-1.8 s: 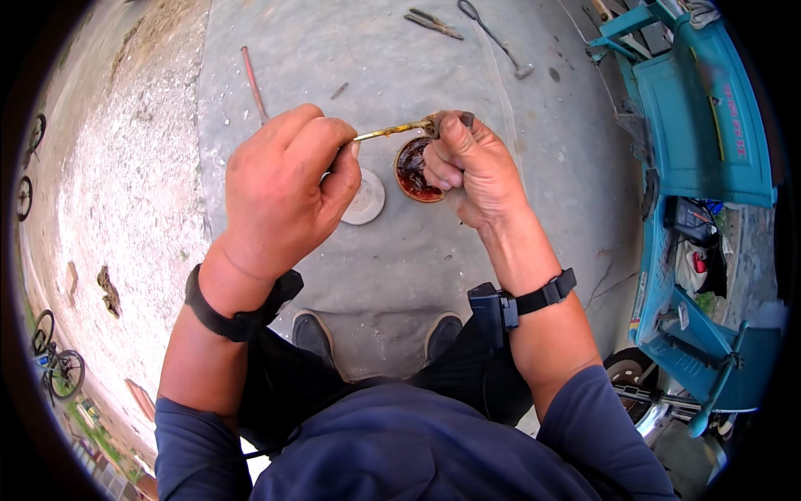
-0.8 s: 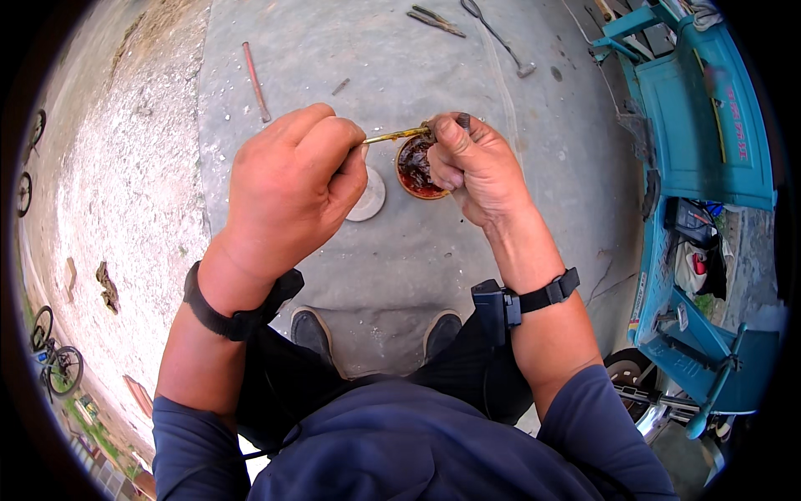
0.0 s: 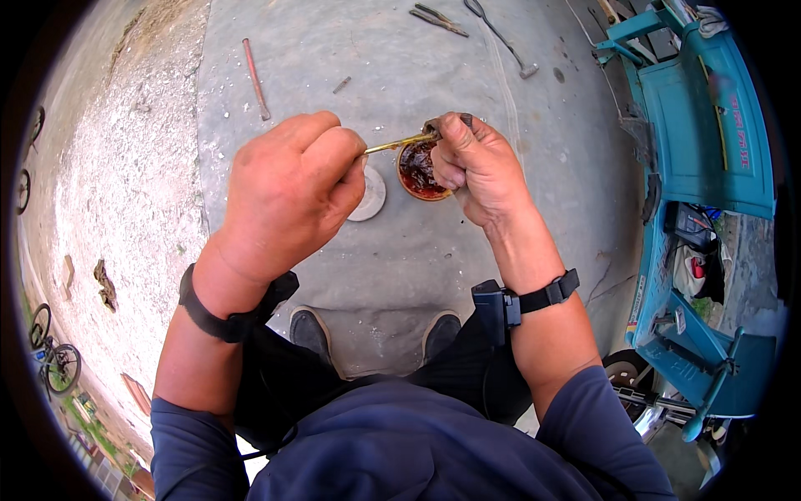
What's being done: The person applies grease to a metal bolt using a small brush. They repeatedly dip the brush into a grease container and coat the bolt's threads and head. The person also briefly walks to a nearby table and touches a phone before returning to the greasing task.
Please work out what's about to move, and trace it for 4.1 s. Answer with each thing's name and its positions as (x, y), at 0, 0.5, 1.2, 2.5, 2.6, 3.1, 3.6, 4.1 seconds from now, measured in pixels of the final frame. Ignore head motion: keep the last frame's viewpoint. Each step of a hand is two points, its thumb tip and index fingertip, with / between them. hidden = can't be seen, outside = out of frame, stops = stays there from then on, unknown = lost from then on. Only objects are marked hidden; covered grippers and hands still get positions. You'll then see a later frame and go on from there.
thin grease applicator brush: (393, 144) (394, 148) (389, 150) (387, 147) (386, 146) (384, 154) (358, 136) (328, 154)
metal sleeve nut: (433, 128) (430, 129) (427, 132) (427, 132) (427, 131) (426, 135) (439, 133) (487, 119)
left hand: (348, 161)/(343, 161) (357, 166)/(348, 167) (353, 169)/(343, 167) (353, 162)/(343, 158) (354, 159)/(344, 159) (355, 165)/(342, 163) (329, 152)/(319, 145) (312, 161)/(312, 168)
right hand: (446, 115)/(432, 132) (440, 117)/(430, 130) (436, 120)/(429, 133) (434, 126)/(426, 131) (433, 126)/(424, 128) (433, 133)/(423, 134) (454, 116)/(446, 138) (508, 107)/(498, 136)

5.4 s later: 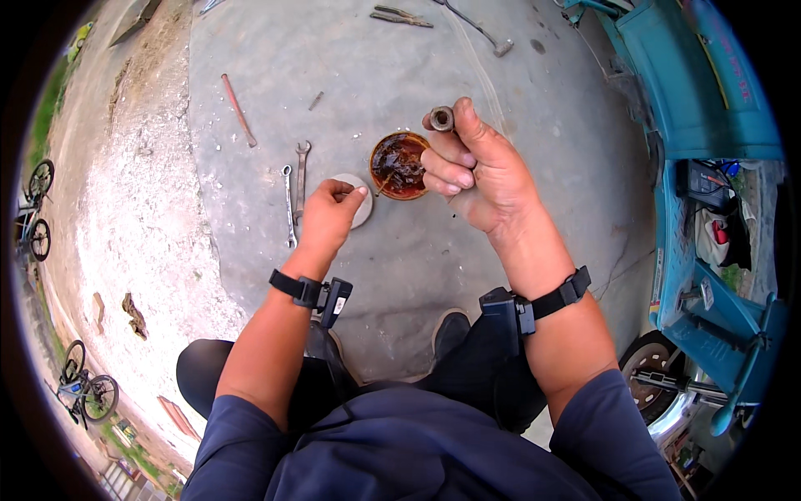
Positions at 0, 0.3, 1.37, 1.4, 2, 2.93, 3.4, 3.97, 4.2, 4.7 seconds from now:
metal sleeve nut: (442, 119) (386, 155) (271, 186) (263, 183) (242, 185) (234, 183) (278, 194) (313, 199) stops
rusty hex-head bolt: hidden hidden (458, 130) (452, 134) (432, 157) (423, 155) (383, 140) (347, 178) stops
left hand: (364, 188)/(353, 190) (362, 192)/(353, 143) (281, 206)/(270, 174) (275, 205)/(266, 174) (251, 203)/(242, 176) (237, 205)/(234, 175) (280, 209)/(274, 190) (310, 219)/(305, 196) stops
right hand: (470, 94)/(427, 128) (412, 123)/(397, 171) (451, 141)/(454, 132) (450, 145)/(452, 134) (435, 162)/(434, 150) (420, 163)/(428, 148) (399, 136)/(399, 126) (367, 174)/(357, 155) (363, 175)/(356, 153) (355, 180)/(354, 156)

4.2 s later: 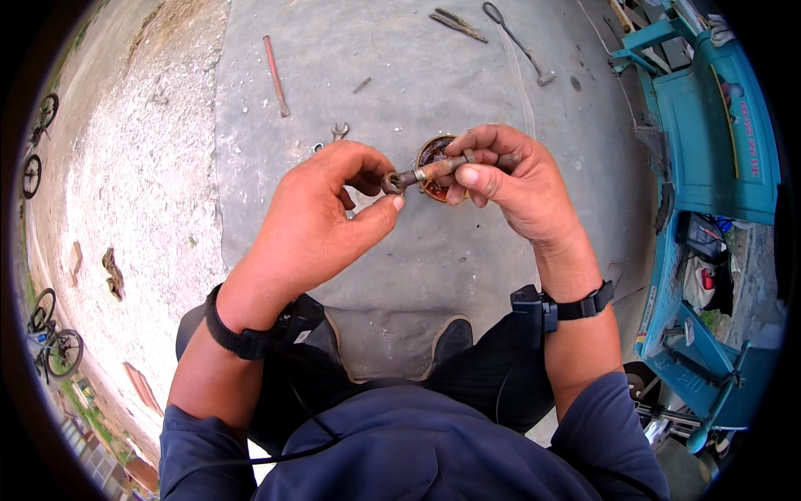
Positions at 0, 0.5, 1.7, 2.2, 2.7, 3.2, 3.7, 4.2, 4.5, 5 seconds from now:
rusty hex-head bolt: (438, 168) (434, 168) (435, 178) (432, 174) (431, 170) (429, 170) (428, 164) (423, 167) (424, 170) (423, 160)
left hand: (387, 201)/(385, 176) (388, 201)/(386, 175) (376, 172)/(395, 205) (386, 191)/(393, 186) (394, 191)/(386, 175) (386, 181)/(390, 180) (389, 185)/(385, 166) (394, 189)/(388, 177) (399, 196)/(387, 172) (388, 174)/(391, 177)
right hand: (464, 171)/(451, 148) (456, 173)/(447, 149) (451, 189)/(445, 161) (450, 177)/(447, 161) (453, 161)/(447, 169) (450, 163)/(441, 160) (452, 151)/(440, 165) (447, 156)/(438, 159) (448, 147)/(446, 177) (447, 153)/(437, 149)

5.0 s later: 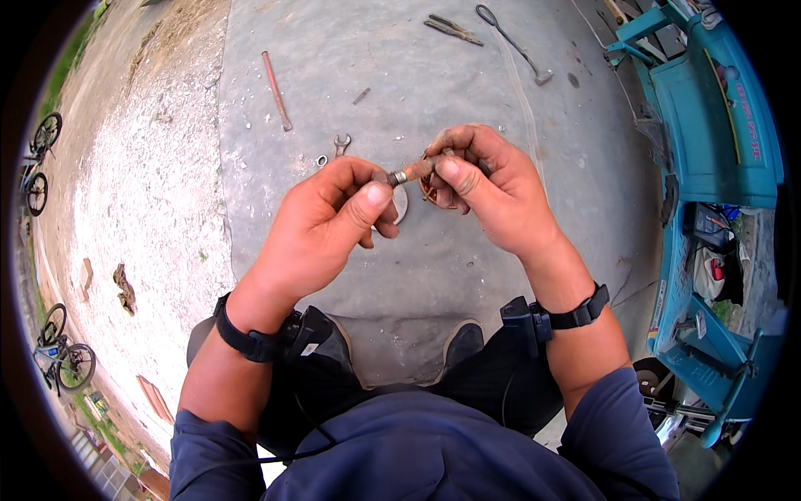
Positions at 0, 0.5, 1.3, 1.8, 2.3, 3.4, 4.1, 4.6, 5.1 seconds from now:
metal sleeve nut: (387, 180) (384, 189) (379, 192) (370, 206) (369, 202) (366, 187) stops
rusty hex-head bolt: (419, 169) (414, 183) (412, 189) (404, 205) (403, 204) (399, 187) stops
left hand: (384, 184)/(389, 187) (374, 176)/(390, 205) (377, 193)/(382, 204) (380, 213)/(376, 194) (374, 207)/(361, 203) (349, 156)/(367, 213) (367, 194)/(372, 195) (367, 187)/(380, 198) (371, 204)/(376, 193)
right hand: (442, 161)/(433, 157) (432, 183)/(428, 166) (429, 176)/(448, 192) (423, 196)/(430, 225) (411, 223)/(419, 207) (425, 198)/(430, 183) (423, 188)/(431, 168) (423, 186)/(432, 163) (426, 178)/(429, 169)

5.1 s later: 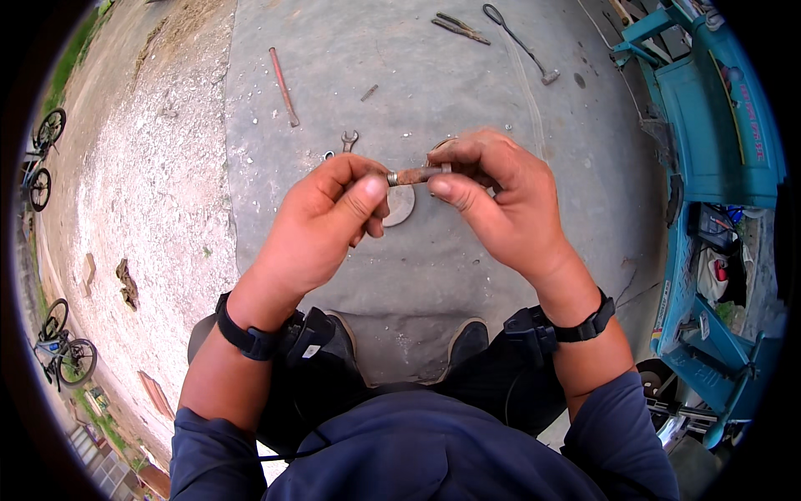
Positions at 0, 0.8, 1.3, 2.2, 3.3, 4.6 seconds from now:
metal sleeve nut: (382, 179) (384, 192) (375, 190) (382, 200) (383, 186) (378, 185)
rusty hex-head bolt: (417, 175) (421, 191) (416, 186) (424, 201) (425, 186) (415, 184)
left hand: (384, 196)/(388, 185) (370, 170)/(392, 205) (384, 201)/(384, 194) (364, 172)/(398, 226) (376, 185)/(398, 217) (396, 199)/(377, 185)
right hand: (440, 170)/(442, 162) (433, 214)/(456, 193) (440, 175)/(459, 209) (432, 212)/(472, 207) (440, 185)/(469, 198) (441, 150)/(453, 212)

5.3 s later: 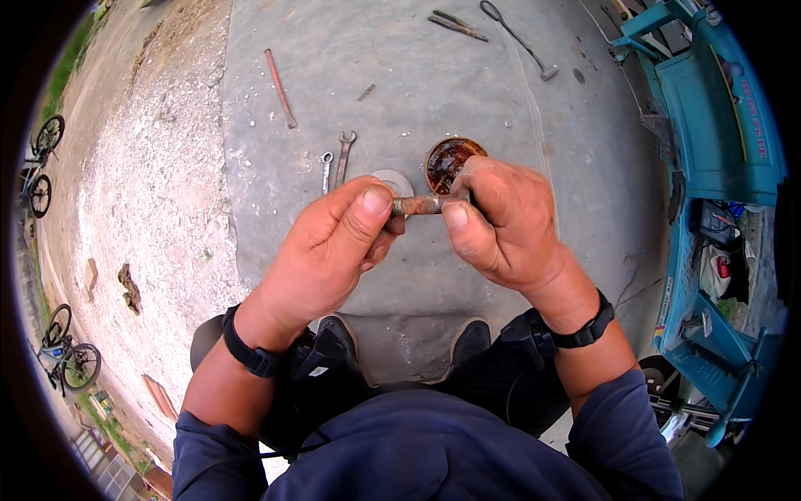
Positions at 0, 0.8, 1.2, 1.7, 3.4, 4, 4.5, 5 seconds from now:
metal sleeve nut: (389, 205) (382, 200) (388, 206) (386, 211) (373, 211) (385, 210) (390, 215) (389, 200)
left hand: (377, 186)/(402, 217) (361, 168)/(398, 237) (366, 177)/(405, 231) (373, 200)/(398, 221) (391, 224)/(380, 211) (354, 173)/(403, 241) (373, 187)/(403, 240) (390, 200)/(389, 220)
right hand: (433, 210)/(473, 210) (428, 221)/(470, 213) (428, 232)/(470, 220) (435, 206)/(464, 227) (443, 178)/(462, 231) (435, 216)/(474, 219) (432, 223)/(474, 219) (441, 179)/(458, 225)

